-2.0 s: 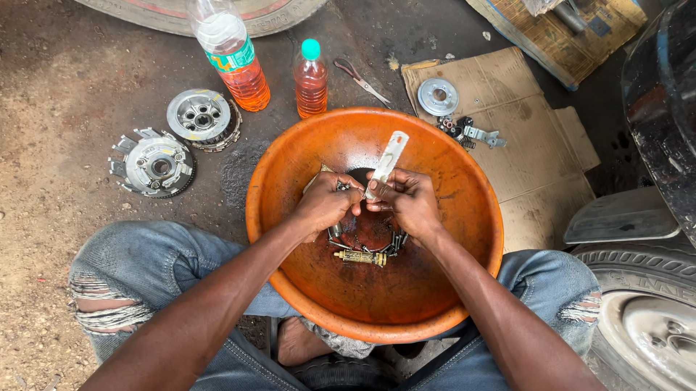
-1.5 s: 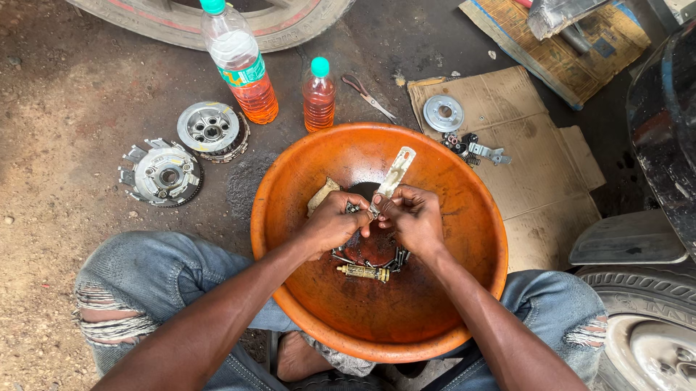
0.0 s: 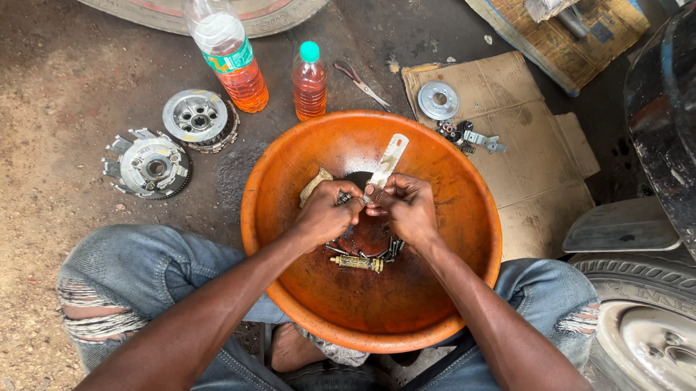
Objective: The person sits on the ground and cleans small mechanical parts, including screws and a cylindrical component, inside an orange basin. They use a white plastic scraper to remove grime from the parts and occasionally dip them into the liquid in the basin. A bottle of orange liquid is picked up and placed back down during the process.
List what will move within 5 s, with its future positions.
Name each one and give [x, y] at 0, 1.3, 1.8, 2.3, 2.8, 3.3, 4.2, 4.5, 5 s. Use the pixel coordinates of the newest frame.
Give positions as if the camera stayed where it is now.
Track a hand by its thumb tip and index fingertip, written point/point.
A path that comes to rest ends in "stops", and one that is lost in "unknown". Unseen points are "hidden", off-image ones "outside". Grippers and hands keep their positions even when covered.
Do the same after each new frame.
bunch of steel bolts: [345, 198] [343, 194] [341, 192] [341, 189] [341, 191] [340, 191] [336, 209] stops

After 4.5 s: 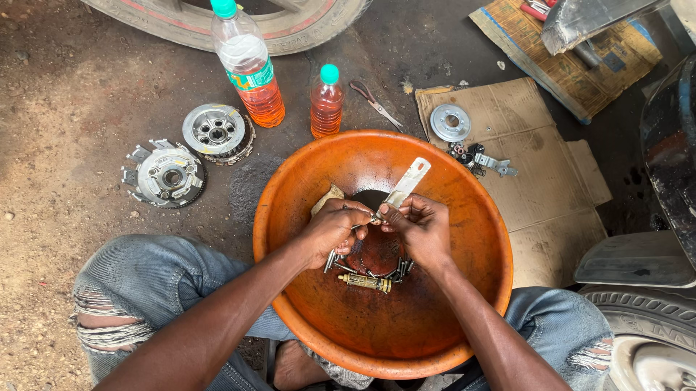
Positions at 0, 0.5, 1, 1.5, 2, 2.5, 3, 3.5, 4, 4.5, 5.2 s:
flat metal scraper blade: [405, 187] [402, 187] [400, 188] [390, 192] [388, 189] [393, 188] [386, 188] [381, 192] [398, 187] [393, 193] [398, 188]
bunch of steel bolts: [350, 230] [348, 231] [351, 212] [355, 221] stops
left hand: [366, 217]/[373, 221] [367, 216]/[371, 222] [368, 221]/[372, 222] [377, 232]/[377, 236] [374, 228]/[373, 231] [371, 227]/[374, 234] stops
right hand: [386, 210]/[388, 215] [383, 212]/[389, 219] [385, 214]/[385, 218] [382, 221]/[379, 216] [378, 221]/[382, 222] [380, 218]/[380, 217] [380, 222]/[375, 216] [378, 223]/[374, 220] [380, 215]/[378, 212] [378, 225]/[378, 222] [380, 215]/[382, 215]

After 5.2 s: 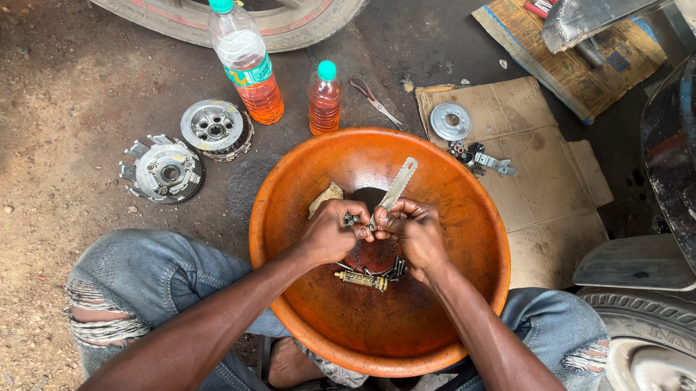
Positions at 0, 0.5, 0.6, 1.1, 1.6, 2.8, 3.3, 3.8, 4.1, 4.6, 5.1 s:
flat metal scraper blade: [396, 188] [393, 191] [395, 192] [405, 194] [392, 194] [385, 192] [381, 194] [385, 201] [367, 242] stops
bunch of steel bolts: [349, 219] [352, 224] [352, 223] [350, 219] [358, 225] [357, 226] [357, 226] [339, 205] [336, 203] stops
small dark scrubbing brush: hidden hidden hidden hidden hidden hidden hidden hidden [405, 218] [395, 205] [379, 210]
left hand: [365, 232]/[368, 231] [368, 235]/[367, 236] [367, 235]/[369, 235] [347, 231]/[362, 222] [341, 231]/[357, 223] [361, 236]/[356, 228] [358, 238]/[358, 229] [353, 222]/[352, 216] [350, 215]/[353, 210] [345, 214]/[342, 204] [345, 214]/[345, 209]
right hand: [377, 215]/[378, 216] [376, 220]/[375, 220] [375, 219]/[376, 221] [391, 219]/[385, 214] [380, 217]/[376, 216] [372, 221]/[380, 227] [372, 224]/[372, 227] [389, 232]/[384, 235] [389, 246]/[392, 233] [397, 213]/[398, 198] [406, 215]/[384, 200]

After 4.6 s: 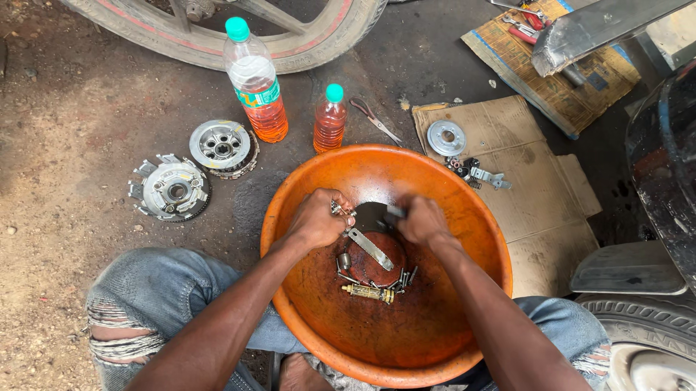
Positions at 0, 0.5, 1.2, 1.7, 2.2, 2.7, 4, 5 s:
bunch of steel bolts: [338, 209] [339, 210] [349, 225] [351, 233] [362, 239] [362, 243] [349, 227] [328, 235]
small dark scrubbing brush: [396, 213] [381, 217] [380, 232] [385, 236] [391, 242] [386, 247] [413, 234] [402, 225]
left hand: [350, 222]/[347, 213] [349, 222]/[349, 217] [362, 246]/[363, 242] [362, 252]/[359, 237] [359, 249]/[368, 235] [351, 251]/[361, 248] [359, 236]/[371, 230] [347, 197]/[348, 204]
right hand: [398, 221]/[398, 206] [406, 222]/[384, 209] [381, 248]/[372, 224] [377, 249]/[375, 223] [378, 251]/[382, 231] [388, 257]/[382, 230] [405, 253]/[420, 247] [414, 232]/[411, 225]

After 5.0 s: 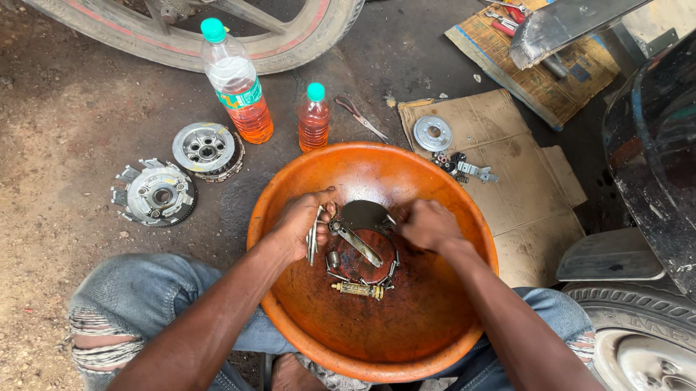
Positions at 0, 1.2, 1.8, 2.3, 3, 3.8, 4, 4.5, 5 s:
bunch of steel bolts: [315, 232] [325, 229] [325, 243] [334, 217] [344, 226] [338, 220] [321, 250] [326, 249] [324, 245]
small dark scrubbing brush: [391, 220] [381, 219] [368, 227] [380, 215] [378, 221] [374, 229] [353, 245] [366, 233] [372, 225]
left hand: [334, 193]/[335, 201] [350, 219]/[354, 211] [350, 215]/[347, 215] [358, 230]/[360, 227] [363, 241]/[358, 239] [340, 232]/[350, 229] [334, 243]/[345, 235] [352, 232]/[354, 235] [356, 230]/[356, 231]
right hand: [403, 227]/[400, 220] [374, 229]/[374, 206] [373, 239]/[363, 218] [377, 226]/[372, 208] [371, 230]/[370, 205] [369, 238]/[363, 215] [364, 253]/[352, 239] [365, 239]/[360, 224] [363, 234]/[359, 220]

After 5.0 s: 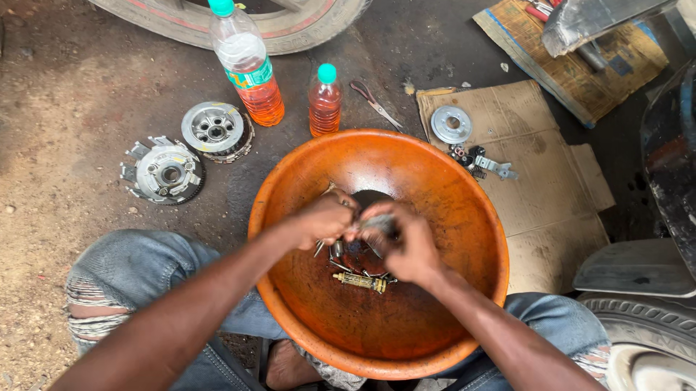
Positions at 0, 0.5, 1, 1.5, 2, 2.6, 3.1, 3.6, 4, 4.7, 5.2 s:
flat metal scraper blade: [367, 247] [367, 247] [367, 247] [367, 247] [373, 226] [383, 186] [402, 185] [405, 190] stops
bunch of steel bolts: [329, 241] [352, 219] [349, 221] [346, 218] [337, 208] [338, 215] [354, 221] [354, 217] stops
small dark scrubbing brush: [378, 225] [383, 233] [403, 224] [403, 228] hidden hidden hidden hidden hidden hidden hidden
left hand: [363, 228]/[363, 229] [353, 234]/[364, 226] [344, 233]/[364, 225] [338, 229]/[360, 218] [352, 213]/[354, 213] [346, 221]/[355, 216] [356, 227]/[365, 214] [366, 223]/[369, 213] [366, 221]/[368, 215] [363, 227]/[368, 224] [367, 224]/[367, 222]
right hand: [368, 233]/[364, 219] [369, 241]/[370, 222] [393, 218]/[391, 210] [397, 248]/[409, 231] [401, 245]/[397, 238] [381, 216]/[378, 207] [384, 209]/[379, 204] [384, 211]/[382, 208] [382, 216]/[379, 208] [382, 215]/[380, 210] [384, 219]/[383, 211]

